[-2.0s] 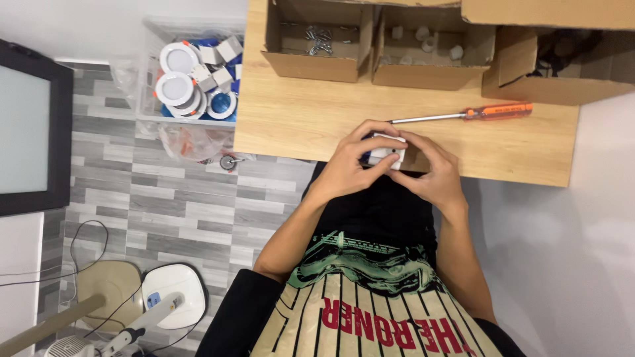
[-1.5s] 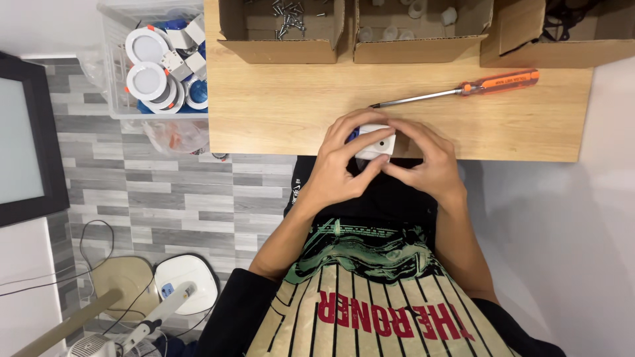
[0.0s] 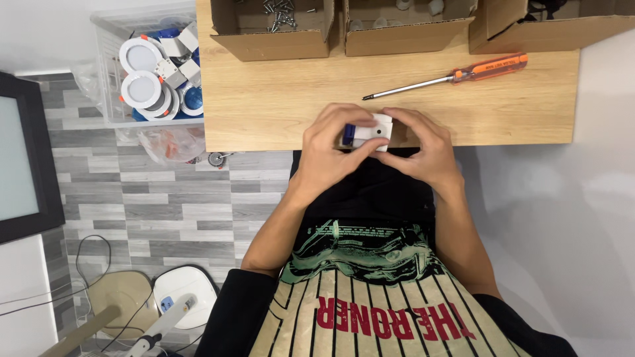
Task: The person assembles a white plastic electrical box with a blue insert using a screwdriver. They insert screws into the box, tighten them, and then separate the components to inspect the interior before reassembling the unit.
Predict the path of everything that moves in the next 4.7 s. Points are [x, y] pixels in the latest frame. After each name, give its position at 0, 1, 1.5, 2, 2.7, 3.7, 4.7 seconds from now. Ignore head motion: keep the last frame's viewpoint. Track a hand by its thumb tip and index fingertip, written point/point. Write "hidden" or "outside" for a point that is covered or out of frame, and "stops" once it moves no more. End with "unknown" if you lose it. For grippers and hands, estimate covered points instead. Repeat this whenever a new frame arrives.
white electrical box with blue insert: [368, 132] [373, 136] [370, 133] [372, 141] [328, 127] [347, 112] [345, 114]
orange-handled screwdriver: [454, 76] [454, 76] [454, 76] [454, 76] [457, 83] [457, 141] [451, 144]
small white plastic threaded cap: [378, 131] [381, 133] [385, 37] hidden hidden hidden hidden
left hand: [385, 139]/[375, 118] [388, 134]/[393, 119] [394, 56]/[375, 47] [390, 146]/[401, 142] [318, 150]/[331, 101] [362, 131]/[358, 98] [359, 132]/[357, 101]
right hand: [371, 148]/[386, 110] [374, 152]/[389, 113] [372, 153]/[388, 114] [402, 147]/[415, 106] [484, 98]/[489, 80] [506, 143]/[505, 141] [477, 158]/[484, 144]

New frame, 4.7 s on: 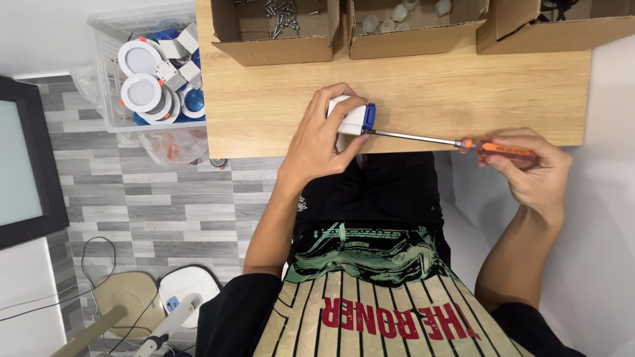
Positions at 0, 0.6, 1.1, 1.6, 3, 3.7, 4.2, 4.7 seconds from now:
right hand: [487, 158]/[494, 143] [489, 152]/[489, 148] [502, 140]/[485, 147] [485, 163]/[499, 154] [482, 169]/[498, 159] [476, 173]/[495, 150] [491, 167]/[504, 150] [492, 160]/[492, 152]

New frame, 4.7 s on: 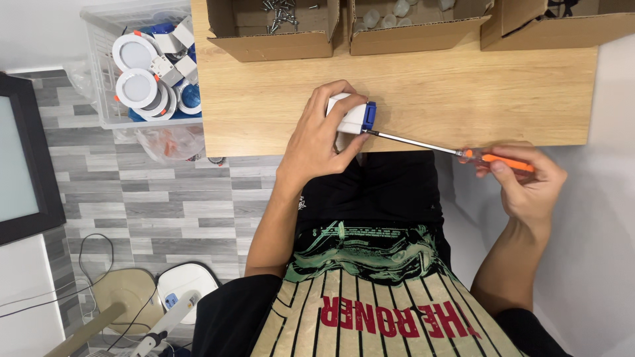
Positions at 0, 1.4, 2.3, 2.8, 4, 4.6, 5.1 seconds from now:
white electrical box with blue insert: [351, 114] [352, 113] [356, 116] [358, 114] [365, 126] stops
orange-handled screwdriver: [458, 153] [463, 153] [483, 156] [495, 146] [468, 156] stops
left hand: [366, 132]/[363, 100] [367, 132]/[364, 98] [300, 24]/[316, 18] [380, 140]/[368, 89] [388, 150]/[383, 117] stops
right hand: [494, 161]/[494, 153] [490, 170]/[502, 163] [517, 176]/[532, 172] [536, 164]/[543, 153] [515, 158]/[504, 153] [489, 176]/[505, 166] [495, 172]/[501, 162]

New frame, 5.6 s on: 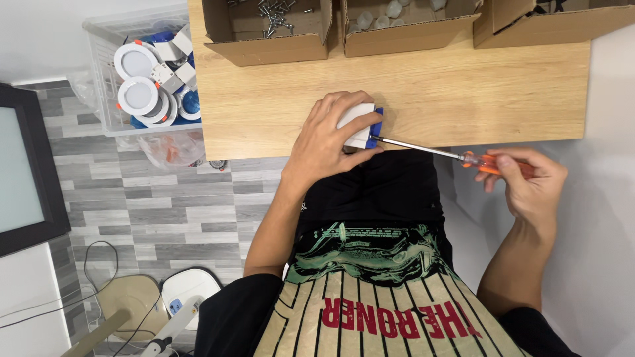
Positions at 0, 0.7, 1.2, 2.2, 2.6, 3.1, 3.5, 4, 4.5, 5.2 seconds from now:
orange-handled screwdriver: [460, 157] [463, 156] [461, 155] [462, 156] [467, 156] [467, 156] [466, 156] [467, 156] [473, 156] [476, 158]
left hand: [383, 148]/[378, 117] [383, 148]/[378, 117] [383, 148]/[378, 117] [371, 140]/[379, 118] [370, 139]/[377, 119] [369, 141]/[376, 118] [369, 139]/[377, 119] [371, 137]/[376, 120] [378, 139]/[380, 133] [297, 44]/[302, 46]
right hand: [498, 155]/[490, 155] [498, 157]/[497, 152] [502, 155]/[497, 149] [506, 150]/[492, 154] [496, 178]/[513, 148] [496, 171]/[515, 158] [505, 158]/[504, 154] [504, 160]/[508, 152] [504, 173]/[518, 165] [510, 174]/[523, 170]

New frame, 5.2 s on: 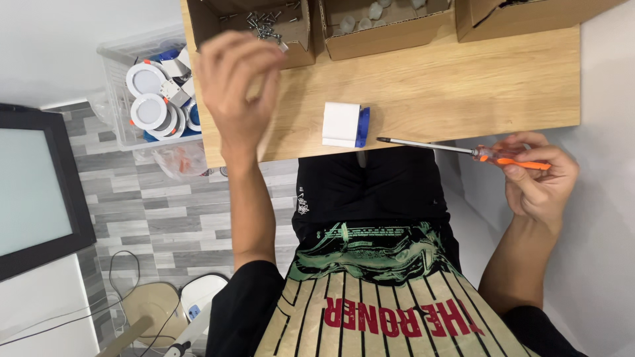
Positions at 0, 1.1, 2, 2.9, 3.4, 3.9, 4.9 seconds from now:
orange-handled screwdriver: [471, 152] [472, 149] [463, 150] [458, 153] stops
left hand: [275, 54]/[278, 55] [375, 138]/[363, 113] [370, 131]/[367, 121] stops
right hand: [507, 167]/[519, 161] [523, 161]/[526, 150] [515, 158]/[515, 150] [489, 172]/[498, 152] [491, 159]/[490, 152] [491, 151]/[482, 154] [495, 156]/[483, 147]

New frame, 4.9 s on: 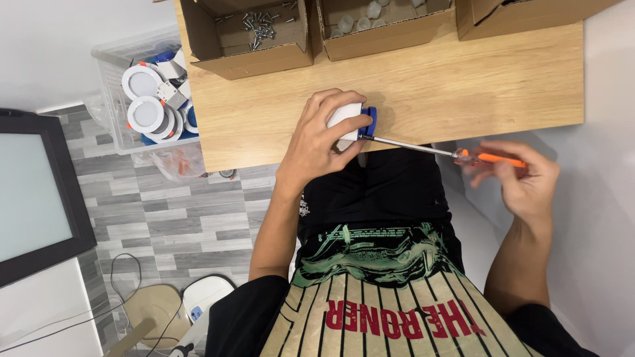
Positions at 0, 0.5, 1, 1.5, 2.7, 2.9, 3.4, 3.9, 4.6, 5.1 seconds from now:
orange-handled screwdriver: [454, 155] [454, 154] [455, 152] [456, 152] [455, 155] [457, 154] [456, 154] [466, 152] [479, 147] [483, 136]
small metal screw: [362, 137] [361, 137] [362, 138] [361, 138] [361, 139] [361, 138] [361, 138] [364, 135] [256, 30] hidden
left hand: [365, 134]/[369, 122] [364, 134]/[369, 122] [363, 134]/[369, 123] [364, 135]/[369, 123] [363, 142]/[368, 126] [355, 143]/[368, 126] [358, 137]/[366, 125] [364, 133]/[364, 130] [252, 22]/[246, 32] [369, 133]/[353, 104]
right hand: [494, 156]/[483, 147] [485, 163]/[486, 147] [484, 174]/[492, 144] [479, 180]/[494, 141] [493, 151]/[486, 149] [491, 163]/[495, 155] [491, 157]/[491, 151] [498, 166]/[511, 160] [511, 164]/[524, 158] [523, 160]/[531, 147]

